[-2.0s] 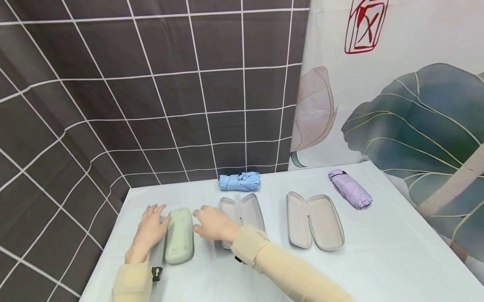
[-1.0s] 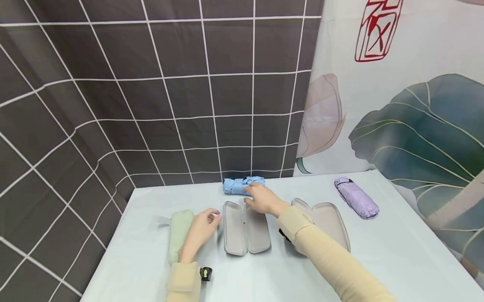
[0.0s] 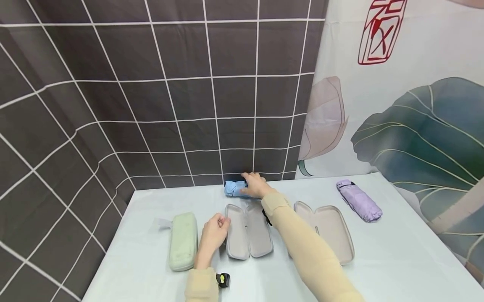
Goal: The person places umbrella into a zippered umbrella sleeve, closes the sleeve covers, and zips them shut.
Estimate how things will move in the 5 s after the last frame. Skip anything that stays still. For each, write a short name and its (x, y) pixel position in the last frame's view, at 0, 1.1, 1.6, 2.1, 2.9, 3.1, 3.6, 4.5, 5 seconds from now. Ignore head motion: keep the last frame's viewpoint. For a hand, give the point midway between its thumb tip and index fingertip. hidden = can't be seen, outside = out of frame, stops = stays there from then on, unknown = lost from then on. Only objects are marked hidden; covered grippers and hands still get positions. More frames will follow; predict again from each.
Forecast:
folded light blue umbrella: (245, 189) (248, 185) (252, 196) (258, 214) (261, 229) stops
right hand: (243, 184) (252, 183) (256, 193) (263, 206) (266, 219) (267, 219) (267, 219) (267, 223) (270, 229)

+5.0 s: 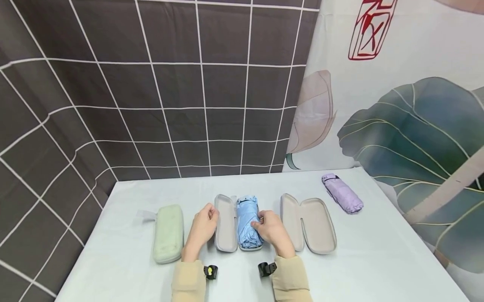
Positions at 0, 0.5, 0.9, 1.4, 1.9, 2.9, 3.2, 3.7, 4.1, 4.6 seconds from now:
blue zippered umbrella case: (238, 223) (238, 223) (238, 223) (238, 224) (239, 223) (247, 222) stops
left hand: (219, 214) (219, 214) (219, 213) (219, 212) (222, 205) (257, 207) (260, 207) (258, 213) stops
right hand: (257, 222) (256, 217) (258, 218) (266, 211) (264, 215) (263, 216) (263, 216) (263, 219) (260, 229) (259, 231)

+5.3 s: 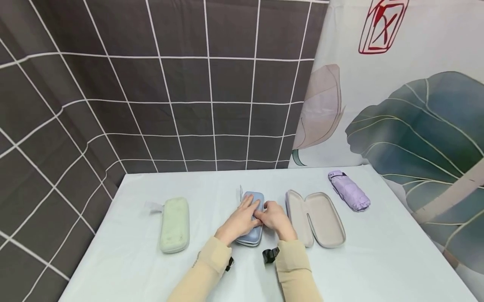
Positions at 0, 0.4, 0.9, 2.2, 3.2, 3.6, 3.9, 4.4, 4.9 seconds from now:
blue zippered umbrella case: (251, 219) (251, 219) (250, 219) (249, 219) (247, 219) (244, 217) stops
left hand: (263, 212) (253, 216) (249, 216) (242, 211) (233, 226) (224, 227) (222, 227) stops
right hand: (262, 212) (258, 204) (254, 223) (251, 225) (251, 223) (247, 221) (244, 220) stops

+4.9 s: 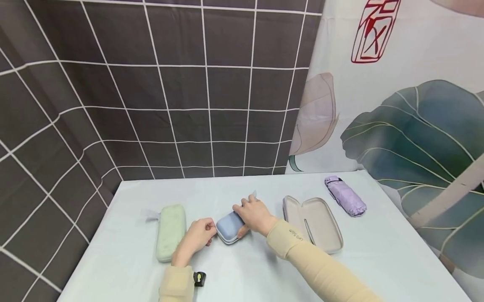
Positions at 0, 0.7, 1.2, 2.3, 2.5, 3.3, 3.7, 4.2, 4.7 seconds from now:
left hand: (216, 233) (215, 232) (215, 232) (214, 230) (215, 229) (220, 223) (222, 223) (224, 225) (225, 231)
right hand: (239, 225) (238, 224) (237, 224) (235, 219) (233, 216) (235, 214) (230, 210) stops

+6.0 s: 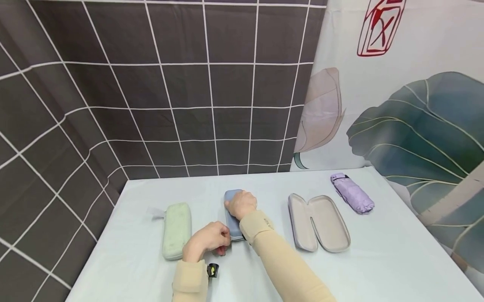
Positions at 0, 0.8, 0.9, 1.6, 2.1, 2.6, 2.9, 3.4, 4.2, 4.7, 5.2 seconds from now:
left hand: (229, 247) (228, 244) (226, 241) (216, 228) (216, 223) (216, 225) (216, 225) (217, 225) (218, 221) (220, 217) (223, 213)
right hand: (237, 205) (237, 212) stops

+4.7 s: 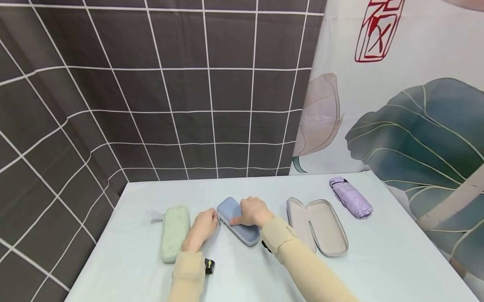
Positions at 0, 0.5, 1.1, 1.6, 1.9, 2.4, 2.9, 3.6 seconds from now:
left hand: (219, 220) (221, 216) (226, 216) (227, 217) (235, 212) (265, 210) (286, 213) (298, 221)
right hand: (240, 218) (238, 217) (239, 215) (243, 215) (254, 218) (294, 217) (318, 200) (353, 189)

